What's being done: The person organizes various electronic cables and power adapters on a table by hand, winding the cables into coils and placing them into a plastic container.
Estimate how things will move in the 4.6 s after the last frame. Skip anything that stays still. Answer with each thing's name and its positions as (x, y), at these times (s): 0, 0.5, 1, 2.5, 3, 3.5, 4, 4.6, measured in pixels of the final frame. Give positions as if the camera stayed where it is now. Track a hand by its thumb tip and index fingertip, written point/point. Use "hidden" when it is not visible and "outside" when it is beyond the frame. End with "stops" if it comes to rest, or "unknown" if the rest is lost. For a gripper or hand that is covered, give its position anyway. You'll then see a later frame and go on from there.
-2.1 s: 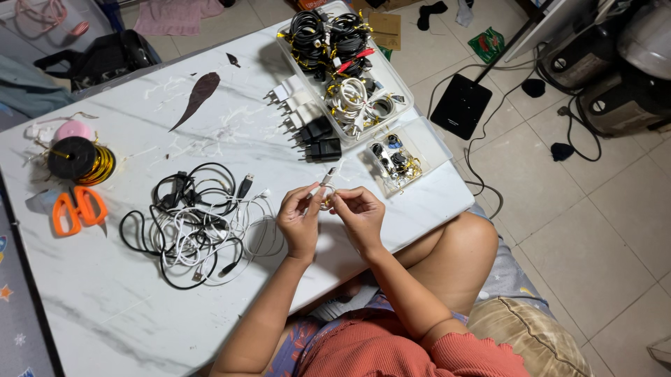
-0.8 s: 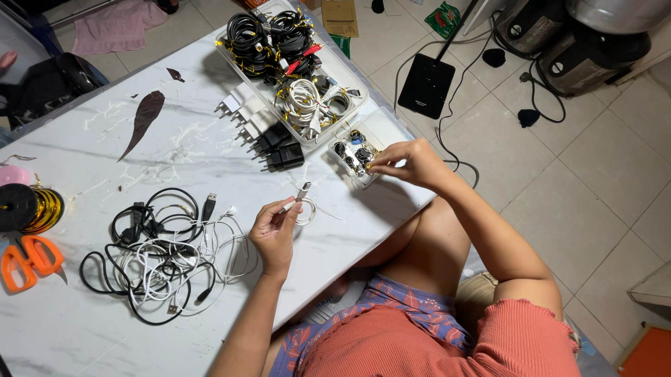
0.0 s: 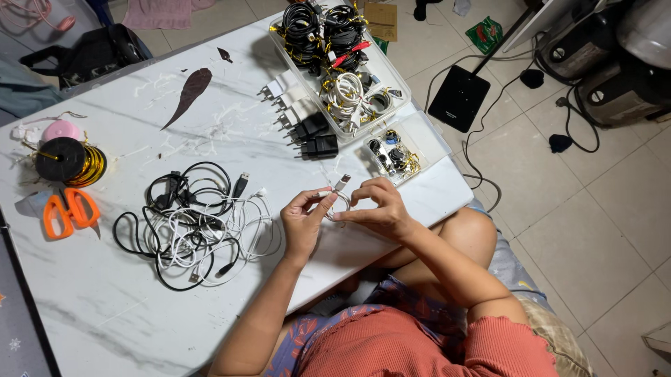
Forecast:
short white USB cable: (335, 202) (340, 215) (336, 209) (339, 209) (349, 205) (335, 201) (338, 199) (337, 192)
gold twist tie: (333, 215) (341, 197) (346, 198) (351, 213) (356, 209) (343, 204) (345, 202) (344, 194)
left hand: (332, 198)/(330, 189) (338, 206)/(339, 196) (344, 207)/(342, 199) (325, 205)/(326, 177) (322, 209)/(339, 210) (308, 202)/(316, 204) (312, 202)/(321, 203) (320, 199)/(326, 197)
right hand: (345, 216)/(339, 213) (356, 209)/(341, 207) (356, 204)/(352, 194) (358, 210)/(352, 175) (358, 201)/(349, 183) (420, 159)/(420, 151) (420, 155)/(422, 159) (409, 151)/(409, 148)

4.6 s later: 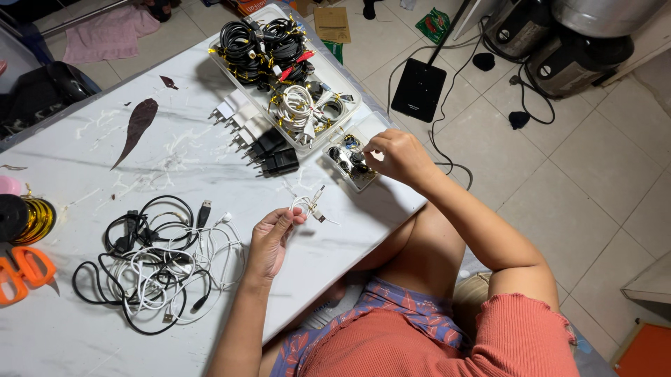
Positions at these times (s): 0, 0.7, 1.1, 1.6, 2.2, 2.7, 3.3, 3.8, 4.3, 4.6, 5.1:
short white USB cable: (304, 206) (307, 208) (305, 206) (302, 206) (306, 212) (311, 220) (319, 236) (307, 225) (306, 207) (280, 213) (276, 225)
gold twist tie: hidden hidden (360, 146) (305, 216) (314, 218) (311, 220) (319, 229) (312, 219) (313, 209) (287, 216) (293, 233)
left hand: (287, 216)/(294, 213) (291, 219)/(298, 215) (290, 217)/(297, 213) (301, 217)/(305, 208) (291, 217)/(299, 214) (300, 223)/(303, 213) (312, 233)/(319, 228) (310, 226)/(296, 212) (305, 228)/(275, 188) (274, 230)/(253, 189) (238, 210)/(280, 185)
right hand: (369, 155)/(368, 152) (369, 164)/(367, 157) (361, 150)/(365, 148) (317, 216)/(311, 220) (326, 220)/(322, 214) (322, 220)/(309, 215) (337, 229)/(324, 226) (323, 221)/(318, 212) (325, 217)/(321, 208) (308, 226)/(306, 223) (304, 234)/(298, 230)

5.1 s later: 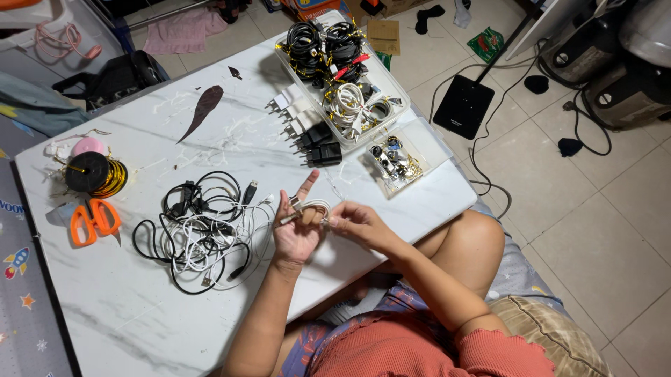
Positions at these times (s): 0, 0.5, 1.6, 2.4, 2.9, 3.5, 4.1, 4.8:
short white USB cable: (309, 210) (353, 122) (346, 101) stops
long white charging cable: (199, 243) (199, 243) (199, 243) (159, 233) (175, 240) (183, 231) (205, 184) (337, 221)
tangle of black and white cables: (206, 232) (206, 232) (196, 239) (209, 223) (211, 230) (236, 231) stops
left hand: (280, 190)/(318, 175) (283, 188)/(299, 169) (167, 259)/(146, 246) (102, 251)/(116, 245) (249, 247)/(231, 225) (159, 215)/(154, 216) (133, 184)/(141, 189) (316, 208)/(317, 203)
right hand: (334, 222)/(329, 219) (365, 131)/(363, 123) (204, 195)/(200, 171) (257, 176)/(257, 171) (248, 205)/(222, 171) (313, 334)/(305, 333) (327, 292)/(322, 282) (385, 230)/(364, 189)

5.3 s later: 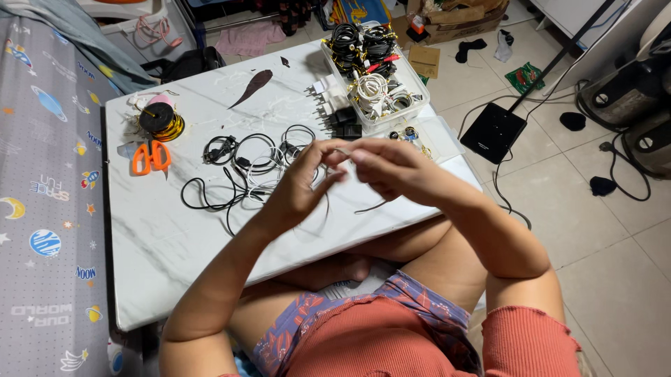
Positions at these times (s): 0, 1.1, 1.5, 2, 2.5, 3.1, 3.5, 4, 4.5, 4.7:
long white charging cable: (341, 155) (402, 193) (402, 221) (375, 182) (375, 185) (373, 189) (377, 179) (382, 191) (349, 175) (350, 165)
left hand: (337, 163)/(337, 149) (388, 178)/(409, 193) (396, 206)/(419, 231) (370, 147)/(388, 139) (374, 157)/(393, 151) (372, 176)/(399, 185) (381, 168)/(398, 153) (377, 178)/(405, 207) (342, 146)/(366, 142) (349, 147)/(362, 135)
right hand: (361, 154)/(336, 156) (405, 195)/(398, 162) (406, 206)/(403, 167) (405, 221)/(397, 205) (406, 223)/(400, 212) (397, 196)/(389, 177) (393, 224)/(391, 211) (407, 186)/(389, 179) (377, 216)/(368, 196) (374, 224)/(366, 217)

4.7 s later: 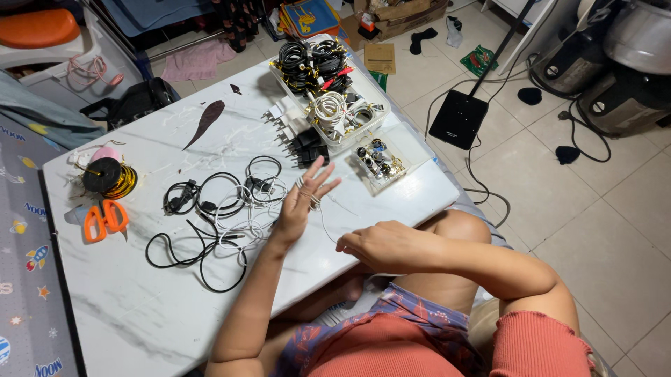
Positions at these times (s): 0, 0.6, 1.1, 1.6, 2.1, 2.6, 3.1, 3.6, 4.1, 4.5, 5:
long white charging cable: (311, 199) (295, 209) (326, 221) (299, 216) (332, 215) (325, 209) (321, 200) (323, 193) stops
left hand: (308, 179)/(320, 160) (274, 181)/(303, 167) (318, 209)/(353, 222) (279, 188)/(307, 171) (320, 203)/(342, 225) (322, 184)/(329, 225) (316, 193)/(326, 188) (308, 191)/(308, 191) (317, 196)/(308, 186) (319, 194)/(305, 179) (316, 192)/(325, 178)
right hand: (349, 255)/(340, 247) (327, 226)/(319, 217) (340, 215)/(326, 205) (341, 243)/(328, 226) (347, 226)/(338, 223) (330, 207)/(327, 201) (331, 189)/(327, 181) (336, 186)/(334, 178) (338, 184)/(337, 177) (340, 184)/(339, 177) (339, 188)/(334, 182)

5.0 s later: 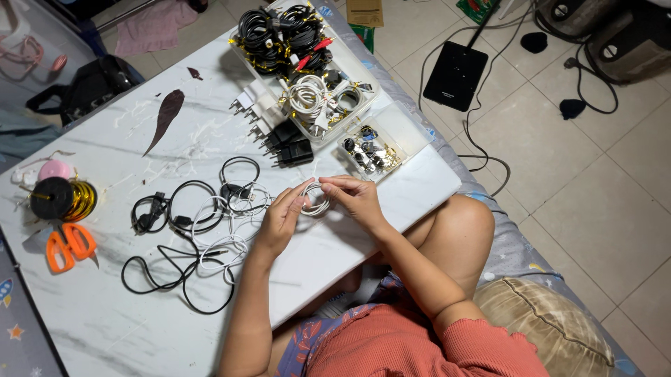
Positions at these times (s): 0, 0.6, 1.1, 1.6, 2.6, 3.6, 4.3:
long white charging cable: (315, 199) (317, 205) (321, 209) (324, 211) (320, 210) stops
left hand: (303, 200)/(312, 180) (308, 210)/(312, 191) (309, 220)/(321, 214) (298, 223)/(301, 217) (304, 203)/(314, 214) (307, 202)/(317, 210) (307, 201)/(318, 207)
right hand: (328, 189)/(322, 181) (329, 194)/(323, 186) (332, 190)/(319, 190) (336, 196)/(330, 188) (399, 158)/(397, 149) (383, 159)/(384, 154) (379, 140)/(377, 143)

